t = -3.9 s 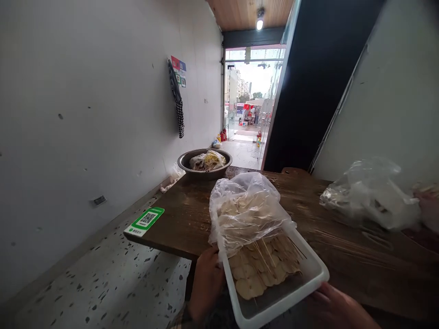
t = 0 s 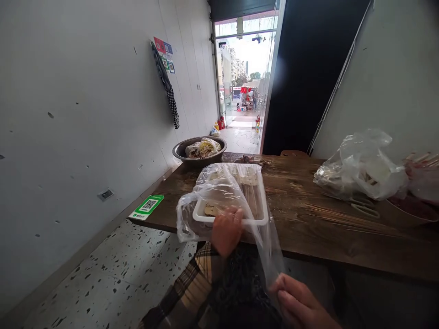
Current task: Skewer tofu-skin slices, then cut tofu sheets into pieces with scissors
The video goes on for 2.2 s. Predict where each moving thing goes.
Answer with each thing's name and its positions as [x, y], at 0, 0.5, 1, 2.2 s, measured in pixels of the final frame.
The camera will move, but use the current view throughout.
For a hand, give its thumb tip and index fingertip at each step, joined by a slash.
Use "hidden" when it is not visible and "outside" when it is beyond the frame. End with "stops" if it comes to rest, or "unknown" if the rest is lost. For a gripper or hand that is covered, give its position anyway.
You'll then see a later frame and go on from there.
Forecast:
clear plastic bag: [230, 192] [233, 196] [237, 204] [236, 195]
left hand: [243, 218]/[246, 212] [198, 213]/[180, 196] [209, 280]/[215, 280] [224, 236]/[232, 239]
right hand: [274, 290]/[270, 298] [281, 277]/[286, 286] [269, 270]/[277, 279] [255, 241]/[244, 242]

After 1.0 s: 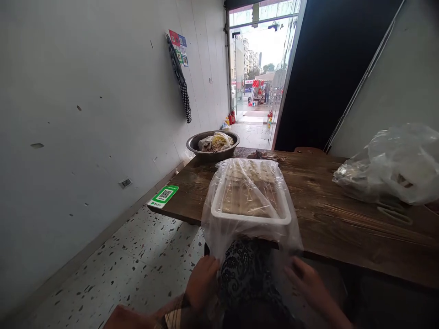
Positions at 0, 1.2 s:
clear plastic bag: [250, 199] [250, 190]
left hand: [221, 270]/[226, 271] [238, 229]/[245, 233]
right hand: [283, 267]/[290, 278] [270, 238]/[259, 238]

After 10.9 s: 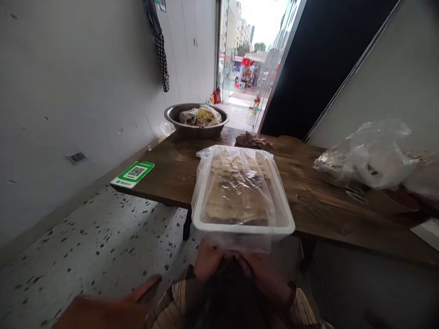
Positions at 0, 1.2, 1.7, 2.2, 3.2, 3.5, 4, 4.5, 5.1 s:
white plastic tray of skewered tofu skin: [240, 190] [240, 190] [243, 192] [248, 194] stops
clear plastic bag: [238, 192] [246, 193] [254, 197] [239, 194] [239, 194] [241, 195] stops
right hand: [237, 252]/[236, 269] [252, 263]/[255, 279] [270, 257]/[288, 271] [270, 243]/[270, 258] [261, 251]/[255, 256] [249, 256]/[256, 274] [246, 261]/[244, 266] [249, 260]/[245, 276] [246, 268]/[243, 260]

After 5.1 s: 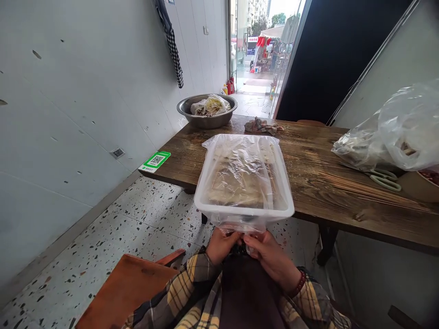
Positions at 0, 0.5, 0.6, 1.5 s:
left hand: [245, 229]/[242, 236] [248, 232]/[244, 237] [249, 231]/[245, 236] [249, 231]/[250, 224]
right hand: [244, 238]/[243, 233] [246, 233]/[243, 236] [246, 235]/[243, 238] [248, 230]/[250, 233]

